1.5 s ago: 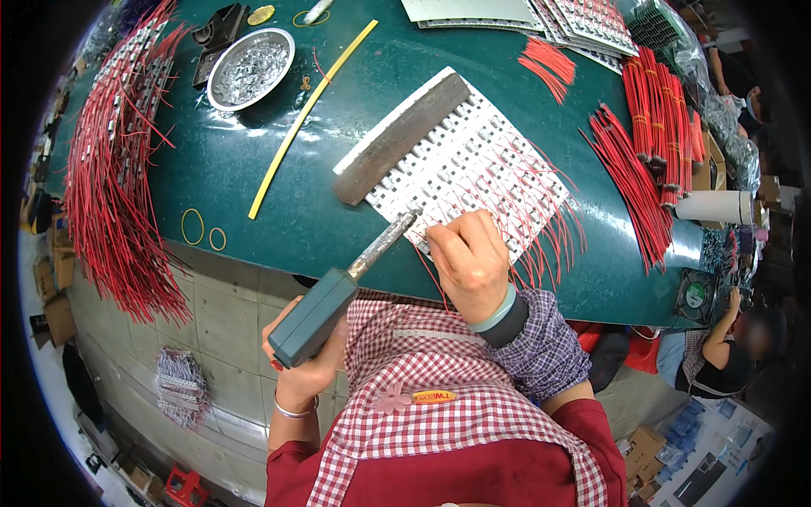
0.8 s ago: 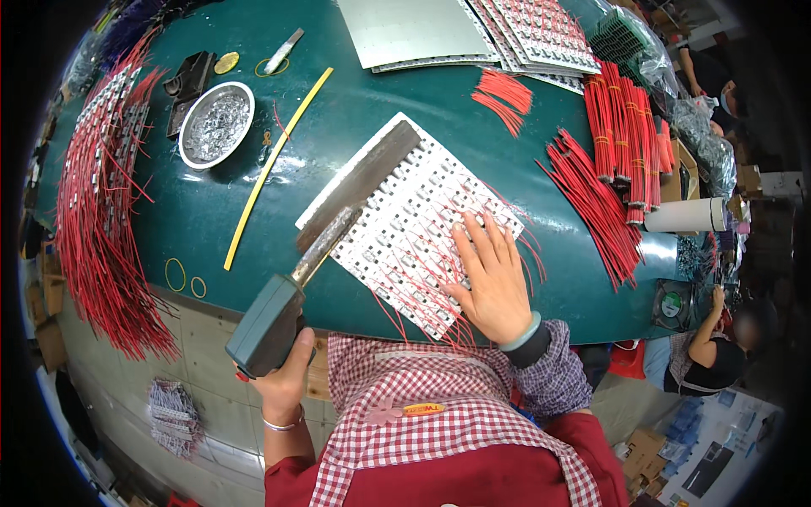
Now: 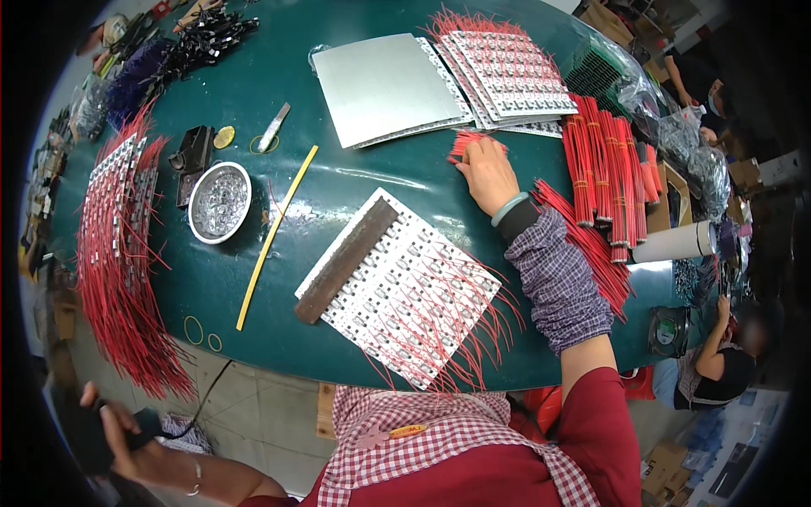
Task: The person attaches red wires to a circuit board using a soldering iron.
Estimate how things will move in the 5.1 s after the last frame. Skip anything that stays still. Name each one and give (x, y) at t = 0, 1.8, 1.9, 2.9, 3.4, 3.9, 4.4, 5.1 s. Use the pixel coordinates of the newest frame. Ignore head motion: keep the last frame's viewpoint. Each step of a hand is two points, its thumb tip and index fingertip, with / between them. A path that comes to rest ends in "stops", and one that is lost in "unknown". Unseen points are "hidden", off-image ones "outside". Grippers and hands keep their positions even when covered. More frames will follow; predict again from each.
dark green soldering gun: (95, 431) (349, 295) (349, 295) (357, 291) (343, 295) (358, 289) (334, 293) (347, 293)
small bunch of short red wires: (461, 157) (418, 232) (418, 232) (418, 233) (417, 233) (417, 233) (417, 233) (410, 238)
left hand: (104, 404)/(87, 380) (360, 320)/(349, 308) (360, 320)/(350, 308) (360, 317)/(356, 309) (357, 320)/(348, 308) (363, 316)/(356, 306) (353, 323)/(337, 307) (358, 321)/(349, 309)
right hand: (460, 164)/(470, 158) (439, 244)/(427, 228) stops

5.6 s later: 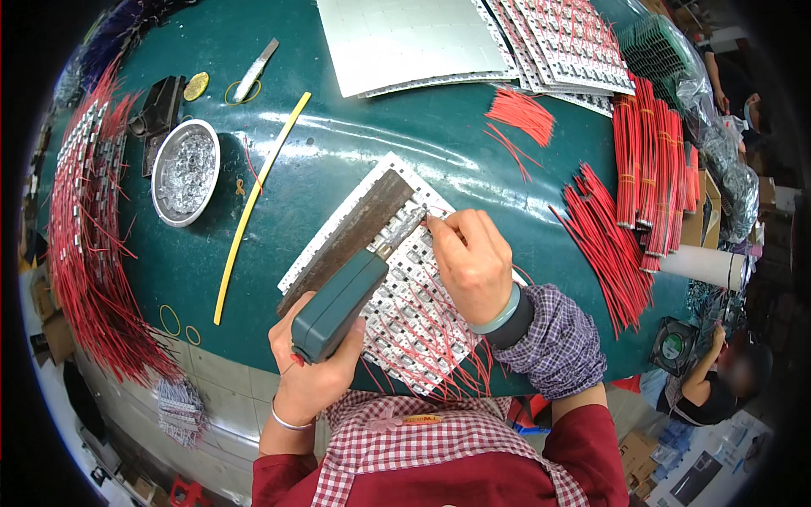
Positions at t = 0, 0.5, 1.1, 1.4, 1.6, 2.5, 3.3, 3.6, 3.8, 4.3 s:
dark green soldering gun: (351, 289) (351, 287) (332, 286) (328, 292) (330, 297) (323, 306) (297, 295) (280, 279) (300, 292) (336, 309)
small bunch of short red wires: (430, 222) (429, 222) (426, 221) (429, 227) (426, 230) (426, 230) (425, 231) (426, 232) (418, 236) (417, 236)
left hand: (356, 323)/(349, 314) (351, 321)/(347, 315) (347, 321)/(336, 311) (346, 327)/(334, 315) (344, 332)/(333, 320) (341, 335)/(330, 321) (328, 337)/(309, 307) (306, 342)/(286, 283) (325, 348)/(299, 296) (352, 345)/(338, 326)
right hand: (443, 235)/(436, 220) (441, 233)/(436, 220) (441, 233)/(437, 221) (449, 235)/(441, 222) (449, 242)/(442, 226) (443, 244)/(438, 229) (443, 244)/(439, 229) (440, 245)/(438, 230) (437, 248)/(429, 238) (429, 249)/(423, 241)

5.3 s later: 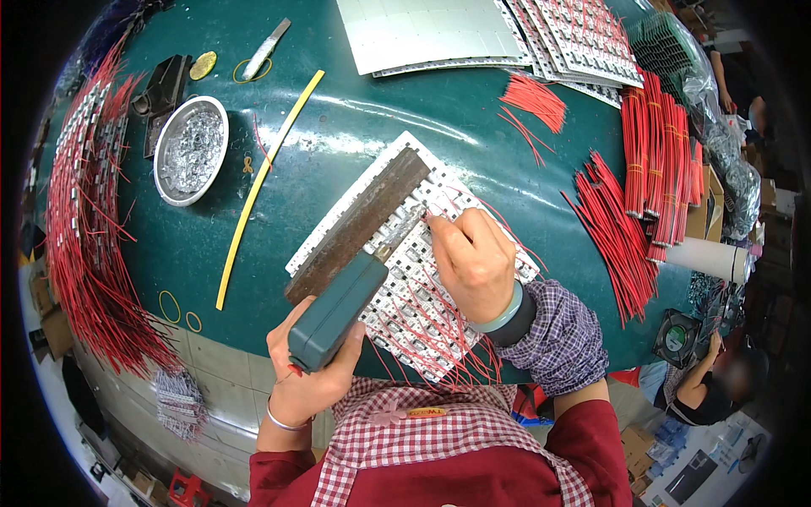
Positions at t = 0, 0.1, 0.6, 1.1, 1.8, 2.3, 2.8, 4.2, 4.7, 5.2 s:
dark green soldering gun: (350, 293) (338, 297) (329, 301) (339, 307) (333, 305) (335, 303) (321, 303) (329, 302) (316, 299) (292, 299)
small bunch of short red wires: (430, 218) (429, 219) (427, 225) (421, 228) (428, 225) (421, 243) (414, 232) (413, 228) (416, 236) (474, 281)
left hand: (357, 329)/(348, 314) (353, 331)/(343, 314) (350, 335)/(337, 320) (350, 340)/(341, 324) (349, 338)/(333, 325) (354, 339)/(340, 317) (346, 344)/(327, 327) (346, 341)/(336, 326) (345, 336)/(332, 317) (325, 333)/(304, 301)
right hand: (440, 234)/(437, 222) (439, 233)/(438, 223) (446, 235)/(441, 225) (446, 239)/(436, 225) (447, 236)/(434, 226) (437, 251)/(431, 247) (430, 242)/(424, 237) (426, 241)/(422, 238) (424, 245)/(430, 251) (485, 292)/(485, 292)

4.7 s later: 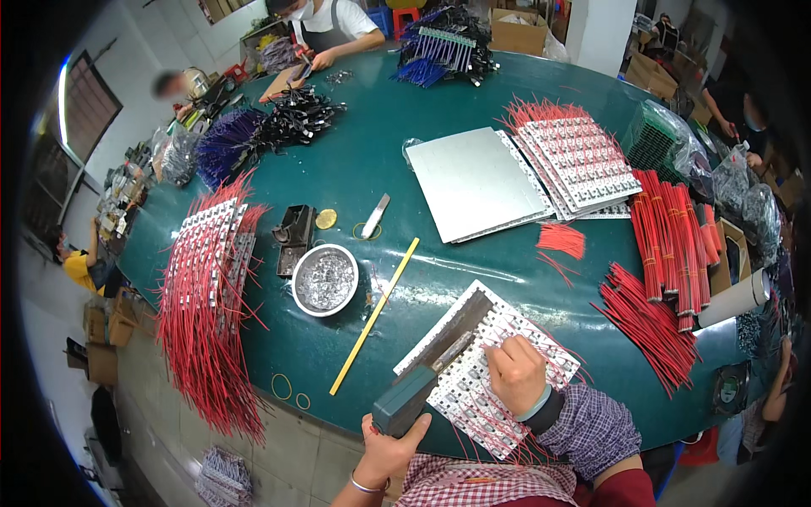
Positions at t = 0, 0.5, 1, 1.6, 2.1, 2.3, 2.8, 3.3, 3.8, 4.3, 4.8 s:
dark green soldering gun: (411, 392) (392, 390) (402, 406) (411, 408) (399, 413) (407, 410) (402, 410) (386, 415) (391, 411) (399, 407) (411, 407)
small bunch of short red wires: (485, 349) (524, 368) (484, 351) (480, 351) (481, 351) (482, 350) (486, 352) (491, 355) (483, 364) stops
left hand: (430, 418)/(421, 407) (415, 416)/(401, 393) (415, 429)/(408, 409) (425, 432)/(416, 422) (412, 435)/(405, 416) (420, 432)/(413, 423) (417, 434)/(410, 424) (405, 436)/(395, 411) (409, 436)/(401, 414) (411, 433)/(404, 412) (422, 431)/(415, 426)
right hand: (491, 355)/(495, 358) (533, 376)/(531, 373) (494, 358)/(493, 353) stops

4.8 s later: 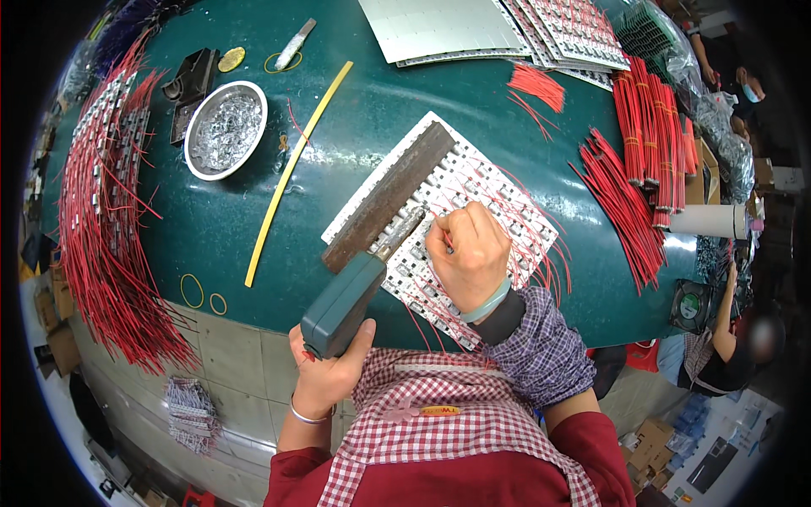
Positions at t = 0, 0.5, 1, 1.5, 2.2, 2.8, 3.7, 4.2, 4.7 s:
dark green soldering gun: (354, 290) (337, 297) (330, 297) (333, 302) (345, 305) (303, 307) (304, 296) (300, 301) (314, 301)
small bunch of short red wires: (438, 222) (440, 224) (479, 261) (432, 222) (428, 222) hidden hidden hidden hidden
few loose short red wires: (532, 112) (532, 112) (532, 112) (532, 112) (532, 112) (532, 112) (515, 103) (512, 105) (424, 237)
left hand: (372, 323)/(362, 317) (357, 330)/(347, 311) (348, 330)/(334, 301) (350, 334)/(339, 309) (362, 335)/(353, 328) (338, 336)/(317, 305) (342, 327)/(320, 294) (337, 333)/(310, 300) (339, 332)/(321, 305)
right hand: (445, 223)/(451, 231) (444, 222)/(449, 227) (489, 268)/(494, 267) (439, 227)/(445, 226) (437, 224)/(442, 225) (470, 222)/(476, 217) (510, 110)/(521, 104) (514, 110)/(520, 100) (436, 239)/(434, 233)

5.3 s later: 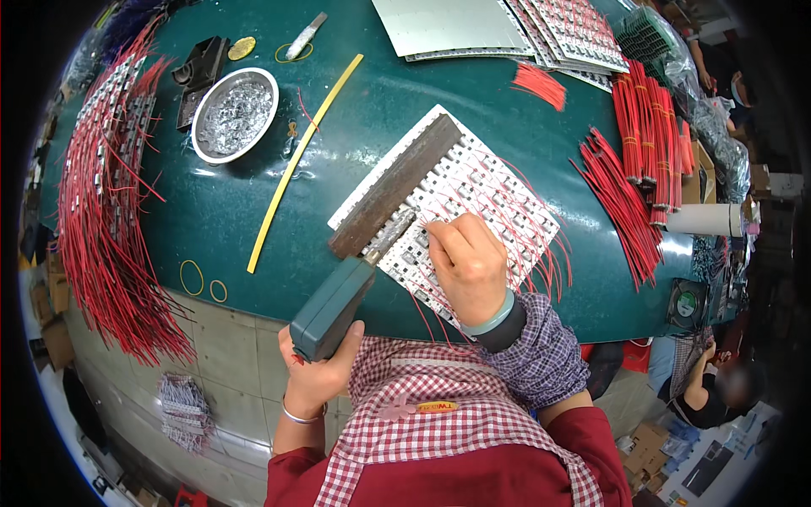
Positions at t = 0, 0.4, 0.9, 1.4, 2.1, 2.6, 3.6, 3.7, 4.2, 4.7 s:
dark green soldering gun: (343, 294) (348, 294) (332, 301) (331, 305) (335, 311) (322, 316) (334, 316) (333, 317) (315, 320) (292, 315)
few loose short red wires: (426, 226) (425, 225) (427, 224) (423, 231) (422, 231) (419, 236) (409, 238) (409, 239) (408, 239) hidden
left hand: (358, 325)/(348, 317) (359, 324)/(347, 313) (351, 333)/(341, 324) (352, 335)/(340, 324) (349, 340)/(340, 327) (339, 345)/(329, 318) (347, 344)/(341, 331) (346, 344)/(340, 331) (336, 351)/(325, 327) (325, 341)/(299, 305)
right hand: (439, 236)/(434, 228) (438, 238)/(436, 228) (438, 236)/(437, 228) (436, 240)/(434, 233) (441, 241)/(433, 230) (434, 242)/(432, 237) (423, 245)/(420, 243) (424, 245)/(421, 243) (424, 245)/(421, 244) (414, 280)/(401, 253)

